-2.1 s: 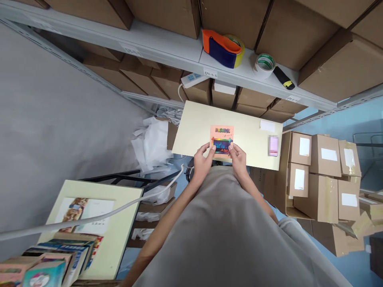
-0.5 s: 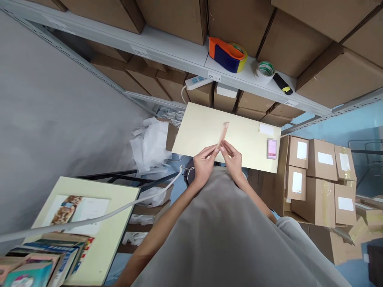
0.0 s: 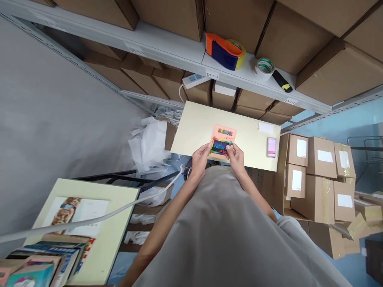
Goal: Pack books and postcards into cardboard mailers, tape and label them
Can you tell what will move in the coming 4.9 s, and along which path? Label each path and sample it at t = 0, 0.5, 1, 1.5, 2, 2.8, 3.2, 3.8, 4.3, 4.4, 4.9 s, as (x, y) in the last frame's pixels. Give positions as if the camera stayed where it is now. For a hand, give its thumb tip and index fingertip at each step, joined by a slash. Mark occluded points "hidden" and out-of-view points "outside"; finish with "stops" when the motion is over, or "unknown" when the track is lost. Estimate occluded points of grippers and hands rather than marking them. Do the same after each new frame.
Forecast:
small pink book with rainbow cover: (223, 143) (233, 147) (218, 140) (208, 147) (202, 141) (192, 120) stops
white foam wrapping sheet: (154, 143) (154, 143) (154, 143) (154, 143) (154, 143) (154, 143) (154, 143) (152, 147) (145, 145) (143, 145) (134, 152)
left hand: (211, 143)/(213, 144) (230, 159)/(232, 159) (216, 146)/(213, 143) (209, 151)/(208, 149) (193, 148)/(192, 143) (157, 138)/(157, 134) unknown
right hand: (227, 145)/(225, 149) (223, 147)/(222, 146) (221, 149)/(219, 150) (212, 154)/(209, 153) (205, 148)/(206, 150) (171, 133)/(177, 132) (135, 148)/(136, 148) (147, 161)/(148, 161) (136, 153)/(142, 153) (135, 152)/(141, 152) (125, 146)/(131, 150)

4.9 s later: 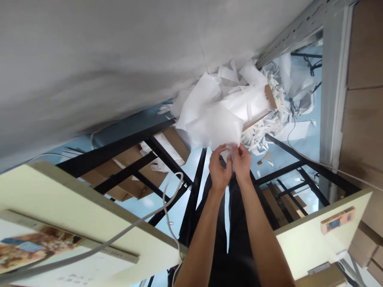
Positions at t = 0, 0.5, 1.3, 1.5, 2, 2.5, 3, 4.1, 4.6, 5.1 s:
white foam wrapping sheet: (217, 128) (254, 168) (309, 234) (311, 233) (309, 235) (313, 240) (312, 237) (310, 231) (312, 234) (315, 236)
left hand: (227, 154)/(224, 147) (234, 157)/(240, 154) (313, 240)/(308, 237) (315, 243)/(309, 235) (307, 246)/(305, 232) (302, 230)/(305, 219) (305, 239)/(314, 232) (299, 232)/(308, 225) (304, 237)/(309, 230) (311, 245)/(308, 242)
right hand: (233, 142)/(229, 148) (286, 186)/(277, 181) (320, 255)/(326, 249) (305, 246)/(312, 241) (303, 244)/(306, 242) (330, 269)/(322, 265) (321, 255)/(321, 250) (312, 235)/(310, 231) stops

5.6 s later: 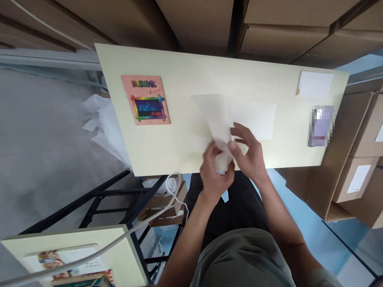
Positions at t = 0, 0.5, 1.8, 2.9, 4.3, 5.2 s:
small pink book with rainbow cover: (147, 100) (147, 100) (147, 100) (141, 100) (218, 117) (220, 116)
white foam wrapping sheet: (226, 124) (227, 135) (230, 107) (224, 104) (233, 108) (242, 111)
left hand: (233, 160)/(218, 138) (174, 140)/(197, 133) (194, 129)/(187, 124) (135, 112)/(130, 114) (189, 119)/(182, 116) (216, 125)/(218, 125)
right hand: (225, 138)/(228, 122) (249, 138)/(237, 144) (268, 112)/(287, 103) (164, 116)/(164, 107) (229, 126)/(230, 120) (227, 127)/(228, 121)

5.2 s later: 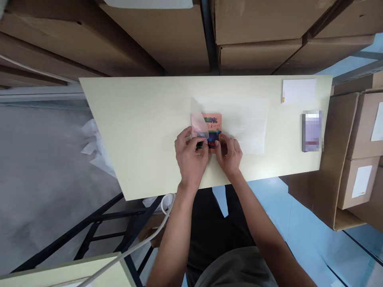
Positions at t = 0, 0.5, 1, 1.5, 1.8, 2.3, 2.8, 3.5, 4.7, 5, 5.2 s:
small pink book with rainbow cover: (207, 132) (209, 131) (220, 124) (234, 132) (233, 132) (238, 130) (260, 122) (193, 141) (148, 124) (148, 120) (148, 112)
white foam wrapping sheet: (229, 124) (229, 125) (238, 118) (239, 117) (233, 118) (243, 115) (257, 111) (185, 129) (148, 113) (146, 109) (146, 101)
left hand: (204, 141)/(206, 141) (198, 128)/(196, 129) (222, 135)/(220, 132) (219, 134)/(216, 126) (224, 131)/(221, 127) (237, 125)/(234, 122) (235, 128)/(233, 123) (178, 140)/(184, 141) (126, 137)/(143, 131) (129, 135)/(144, 129) (133, 129)/(144, 121)
right hand: (217, 141)/(218, 135) (217, 140)/(216, 133) (239, 136)/(237, 124) (250, 127)/(246, 123) (248, 127)/(243, 117) (239, 135)/(239, 119) (274, 122)/(272, 112) (206, 147)/(205, 129) (146, 129)/(147, 116) (146, 127)/(147, 115) (141, 123)/(147, 114)

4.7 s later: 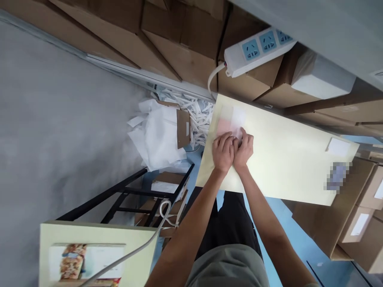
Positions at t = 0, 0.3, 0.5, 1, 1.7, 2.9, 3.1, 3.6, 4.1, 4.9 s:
small pink book with rainbow cover: (227, 130) (226, 126) (228, 121) (230, 133) (236, 137) stops
white foam wrapping sheet: (231, 124) (230, 120) (232, 114) (233, 125) (242, 137) stops
left hand: (231, 141)/(235, 138) (231, 139)/(234, 136) (234, 136)/(236, 131) (197, 235)/(199, 223) outside unknown
right hand: (238, 138)/(239, 129) (236, 135)/(237, 127) (236, 132)/(236, 126) (228, 174)/(227, 162) outside outside outside outside/(368, 249) outside/(369, 235) outside

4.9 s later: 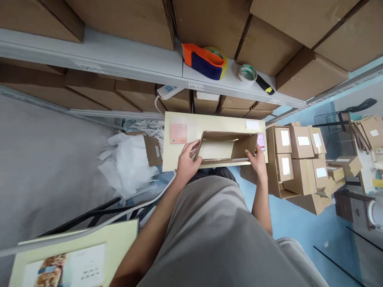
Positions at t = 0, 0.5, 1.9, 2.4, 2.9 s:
brown cardboard mailer box: (226, 148) (229, 148) (235, 132) (238, 131) (237, 135)
left hand: (198, 157)/(200, 140) (198, 158)/(198, 149) (221, 145)/(219, 137) (228, 135)/(212, 120) (223, 139)/(219, 131)
right hand: (246, 149)/(248, 146) (246, 153)/(247, 143) (240, 144)/(241, 134) (238, 147)/(242, 138) (246, 140)/(252, 125)

